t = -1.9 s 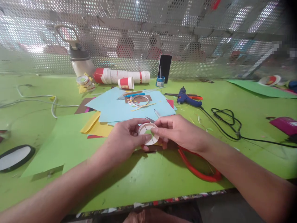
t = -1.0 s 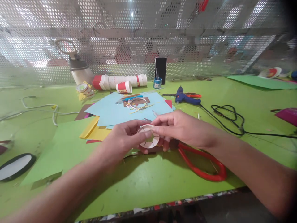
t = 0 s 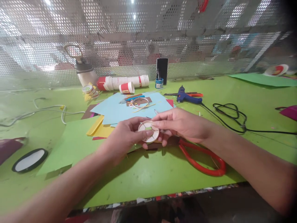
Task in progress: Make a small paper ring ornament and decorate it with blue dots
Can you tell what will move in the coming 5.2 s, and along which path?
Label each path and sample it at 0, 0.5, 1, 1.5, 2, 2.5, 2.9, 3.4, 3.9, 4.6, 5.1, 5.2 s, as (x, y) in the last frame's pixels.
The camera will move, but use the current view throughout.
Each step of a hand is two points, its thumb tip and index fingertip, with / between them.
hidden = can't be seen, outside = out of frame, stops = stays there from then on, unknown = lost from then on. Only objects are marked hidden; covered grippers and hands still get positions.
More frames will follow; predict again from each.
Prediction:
white paper ring with green center: (148, 131) (148, 129) (147, 125) (147, 124) (147, 125) (147, 125) (146, 126) (147, 126) (146, 128) (144, 130) (144, 127) (144, 127)
left hand: (159, 131)/(156, 124) (155, 131)/(156, 121) (149, 128)/(154, 116) (151, 129)/(156, 115) (155, 124)/(151, 116) (152, 126)/(152, 116) (156, 130)/(151, 117) (152, 129)/(152, 115) (151, 122)/(149, 115) (149, 119)/(150, 120) (154, 126)/(148, 115) (155, 126)/(149, 115)
right hand: (150, 126)/(152, 132) (150, 123)/(151, 129) (154, 126)/(145, 122) (154, 125)/(145, 120) (152, 125)/(145, 122) (152, 124)/(146, 122) (152, 124)/(145, 123) (152, 124)/(145, 123) (149, 126)/(142, 123) (146, 128)/(142, 126) (147, 125)/(144, 122) (147, 125)/(144, 121)

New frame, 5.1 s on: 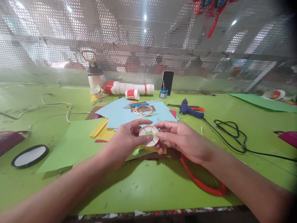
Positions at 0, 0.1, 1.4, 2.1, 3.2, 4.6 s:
white paper ring with green center: (149, 136) (149, 136) (153, 129) (154, 129) (154, 128) (156, 119)
left hand: (160, 136)/(153, 124) (160, 136)/(154, 123) (160, 140)/(153, 119) (157, 136)/(154, 118) (154, 133)/(153, 118) (148, 123)/(146, 116)
right hand: (153, 134)/(149, 130) (153, 134)/(149, 130) (158, 128)/(155, 124) (158, 124)/(152, 124) (150, 136)/(150, 123) (153, 127)/(155, 112)

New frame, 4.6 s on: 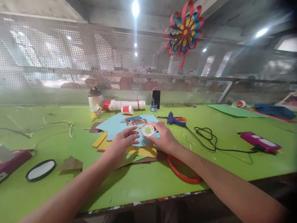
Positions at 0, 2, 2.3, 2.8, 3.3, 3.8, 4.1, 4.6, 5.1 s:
white paper ring with green center: (148, 130) (137, 140) (137, 139) (126, 129) (123, 128) (119, 125) (123, 127) (126, 129) (127, 129)
small blue paint jar: (154, 108) hidden hidden (149, 130) (136, 143) (135, 139) stops
black marker with blue-painted tip: (154, 102) hidden hidden (148, 116) (132, 132) (132, 130) (135, 126) (138, 125) (138, 120)
left hand: (141, 133)/(139, 128) (135, 131)/(140, 134) (134, 131)/(139, 133) (120, 124)/(125, 125) (117, 120)/(122, 124) (115, 119)/(119, 122) (119, 120)/(124, 124) (121, 121)/(127, 123) (123, 122)/(130, 124)

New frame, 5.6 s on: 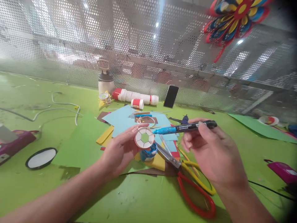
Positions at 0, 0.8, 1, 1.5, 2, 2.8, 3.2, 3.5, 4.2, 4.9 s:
white paper ring with green center: (144, 138) (148, 143) (149, 145) (150, 146) (150, 145) (150, 146) (150, 146) (149, 146) (147, 140) (150, 194)
black marker with blue-painted tip: (185, 128) (190, 144) (190, 147) (184, 151) (183, 150) (183, 150) (183, 149) (183, 149) (214, 125) (207, 127)
left hand: (138, 128)/(148, 125) (142, 132)/(153, 131) (143, 133)/(155, 132) (145, 133)/(155, 132) (145, 133)/(156, 133) (145, 134)/(156, 132) (145, 134)/(156, 133) (145, 134)/(156, 134) (144, 128)/(154, 130) outside/(159, 183)
right hand: (198, 125)/(192, 124) (189, 150)/(191, 139) (184, 153)/(187, 141) (180, 157)/(182, 143) (180, 156)/(181, 144) (180, 157)/(181, 144) (180, 156)/(181, 143) (179, 155)/(180, 143) (216, 126)/(219, 122) (215, 121)/(213, 124)

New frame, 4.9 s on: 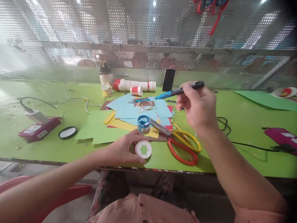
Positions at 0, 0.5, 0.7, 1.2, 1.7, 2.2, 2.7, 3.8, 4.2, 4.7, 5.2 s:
black marker with blue-painted tip: (180, 91) (163, 115) (158, 123) (157, 127) (155, 128) (153, 130) (153, 130) (153, 130) (157, 128) (154, 129) (154, 130)
left hand: (146, 165)/(151, 144) (142, 153)/(146, 140) (142, 154)/(146, 139) (142, 157)/(144, 136) (142, 152)/(148, 141) (142, 153)/(146, 141) stops
right hand: (184, 84)/(185, 88) (166, 108)/(167, 112) (159, 120)/(158, 121) (156, 127)/(155, 127) (153, 129)/(153, 129) (151, 131)/(151, 129) (152, 132)/(151, 129) (151, 130)/(151, 130) (154, 128)/(154, 129) (152, 130)/(152, 129) (151, 131)/(152, 130)

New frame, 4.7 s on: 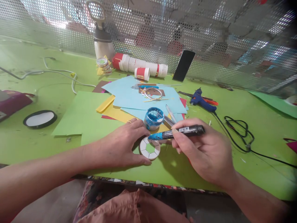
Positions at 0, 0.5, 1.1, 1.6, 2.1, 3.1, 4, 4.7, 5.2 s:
black marker with blue-painted tip: (176, 133) (176, 134) (175, 133) (174, 136) (175, 135) (177, 134) (176, 134) (194, 135) (189, 132)
right hand: (172, 133)/(172, 132) (171, 134)/(171, 133) (172, 133)/(172, 133) (170, 136)/(171, 136) (170, 136)/(171, 135) (172, 133)/(174, 134) (171, 133)/(174, 135) (184, 131)/(190, 138) (186, 128)/(187, 132)

